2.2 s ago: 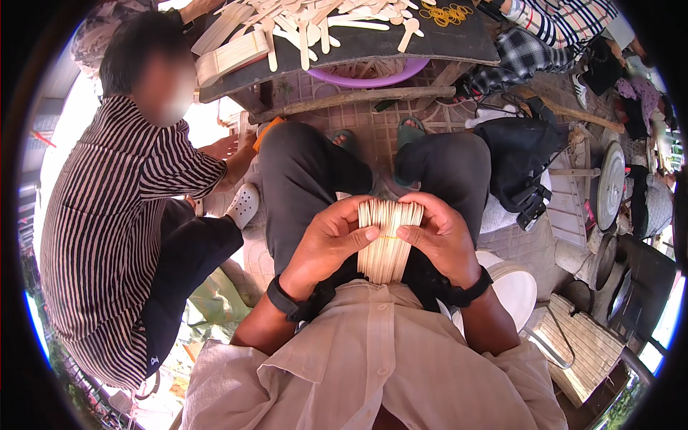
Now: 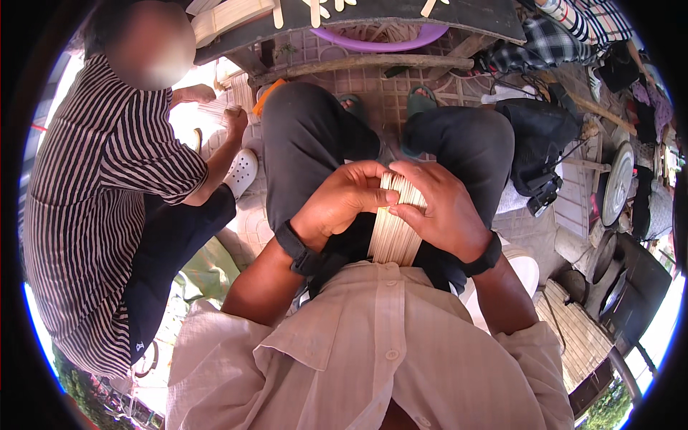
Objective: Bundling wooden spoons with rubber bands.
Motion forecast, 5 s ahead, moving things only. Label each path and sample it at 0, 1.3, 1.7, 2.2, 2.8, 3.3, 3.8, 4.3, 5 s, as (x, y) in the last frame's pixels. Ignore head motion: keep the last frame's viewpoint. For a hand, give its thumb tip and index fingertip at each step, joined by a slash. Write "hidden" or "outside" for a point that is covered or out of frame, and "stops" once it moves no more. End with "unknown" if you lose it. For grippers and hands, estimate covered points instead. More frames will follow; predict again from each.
bundle of wooden spoons with yellow rubber band: (398, 217) (398, 206) (400, 209) (403, 209) (399, 191) (403, 176) (412, 165) (404, 161) (414, 163)
left hand: (396, 194)/(404, 182) (394, 194)/(400, 176) (393, 189)/(397, 166) (400, 188)/(405, 168) (396, 205)/(403, 196) (397, 212)/(399, 200) (407, 199)/(408, 181) (396, 203)/(398, 191) (391, 211)/(391, 214)
right hand: (402, 204)/(402, 171) (418, 191)/(414, 171) (420, 191)/(422, 164) (418, 193)/(421, 166) (410, 187)/(408, 172) (409, 177)/(403, 161) (413, 184)/(407, 168) (405, 190)/(399, 177) (412, 201)/(405, 189)

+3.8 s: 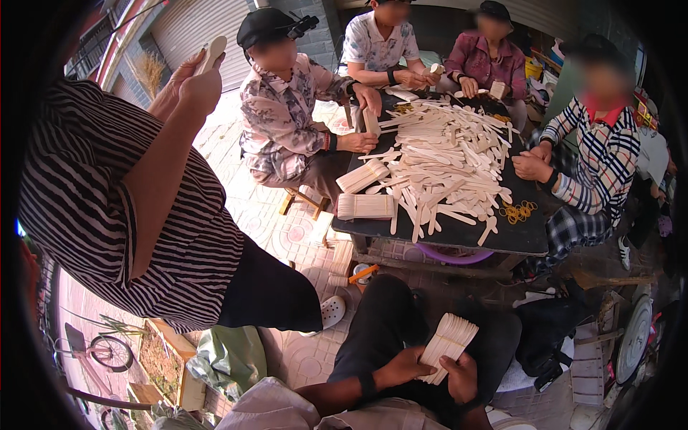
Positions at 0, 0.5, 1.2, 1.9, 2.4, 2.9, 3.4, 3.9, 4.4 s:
bundle of wooden spoons with yellow rubber band: (447, 346) (443, 342) (449, 344) (452, 343) (459, 329) (484, 228) (485, 231) (484, 233) (469, 305)
left hand: (438, 367)/(442, 357) (430, 366)/(433, 361) (425, 370)/(424, 374) (424, 377)/(437, 355) (442, 342)/(448, 333) (464, 235)/(464, 228) (467, 231)/(468, 222) (467, 239)/(466, 231) (462, 315)/(461, 307)
right hand: (444, 358)/(443, 348) (438, 359)/(437, 352) (440, 367)/(438, 360) (450, 362)/(445, 353) (451, 353)/(452, 342) (478, 243)/(477, 238) (481, 239)/(481, 233) (479, 245)/(480, 237) (478, 308)/(479, 294)

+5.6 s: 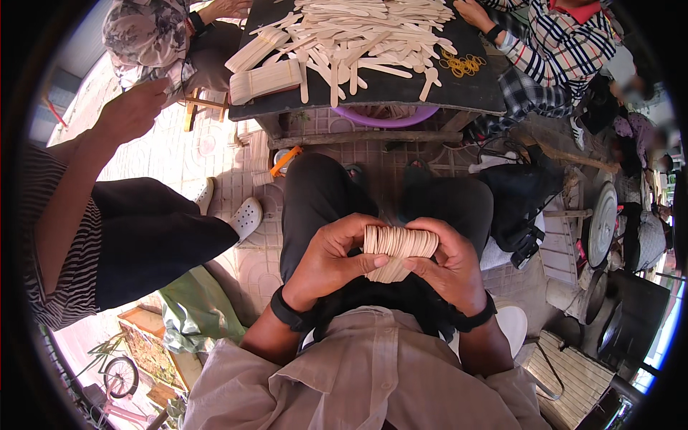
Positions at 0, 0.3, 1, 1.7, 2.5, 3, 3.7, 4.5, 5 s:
bundle of wooden spoons with yellow rubber band: (398, 250) (393, 259) (386, 272) (388, 234) (403, 101) (410, 98) (416, 129) (406, 221) (399, 231)
left hand: (390, 260)/(391, 229) (382, 256)/(386, 231) (383, 259)/(390, 244) (375, 195)/(383, 190) (393, 101)/(398, 85) (397, 95)/(403, 81) (406, 161)/(409, 155) (393, 270)/(395, 250) (391, 278)/(395, 252)
right hand: (409, 258)/(412, 228) (405, 261)/(408, 233) (397, 266)/(401, 246) (421, 217)/(411, 185) (409, 104)/(407, 90) (413, 99)/(410, 83) (429, 161)/(418, 156) (399, 268)/(397, 245) (402, 279)/(398, 260)

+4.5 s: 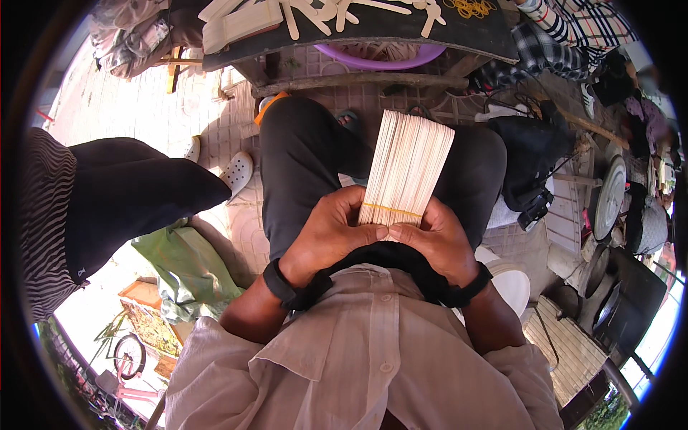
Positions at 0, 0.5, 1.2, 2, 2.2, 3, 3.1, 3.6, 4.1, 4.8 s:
bundle of wooden spoons with yellow rubber band: (405, 172) (397, 183) (389, 184) (395, 184) (396, 187) (399, 189) (395, 190) (391, 196) (387, 197) (382, 191)
left hand: (389, 229)/(392, 205) (387, 239)/(392, 207) (382, 229)/(385, 204) (367, 236)/(371, 226) (371, 238)/(374, 228) (366, 228)/(377, 220) (367, 226)/(378, 222) (375, 230)/(380, 235) (375, 233)/(383, 230) (379, 220)/(384, 220)
right hand: (397, 227)/(395, 200) (400, 240)/(395, 216) (391, 243)/(384, 224) (394, 235)/(388, 215) (392, 228)/(387, 207) (394, 227)/(392, 207) (393, 226)/(390, 208) (393, 229)/(388, 211) (392, 225)/(384, 212) (388, 209)/(374, 207)

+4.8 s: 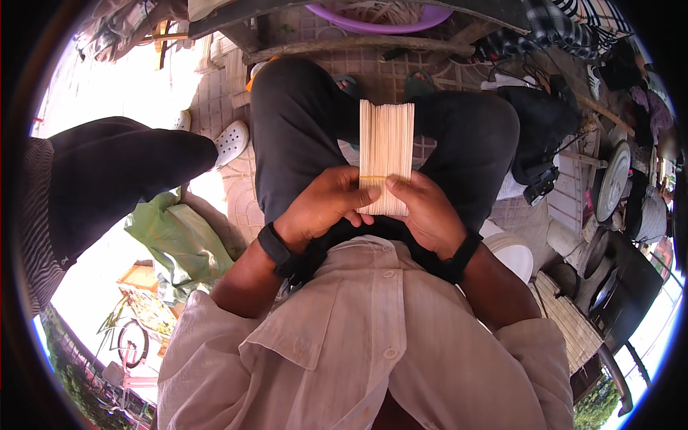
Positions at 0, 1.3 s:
bundle of wooden spoons with yellow rubber band: (386, 158) (401, 200)
left hand: (383, 189)/(387, 189) (391, 202)/(391, 197)
right hand: (392, 177)/(376, 175) (411, 189)/(406, 172)

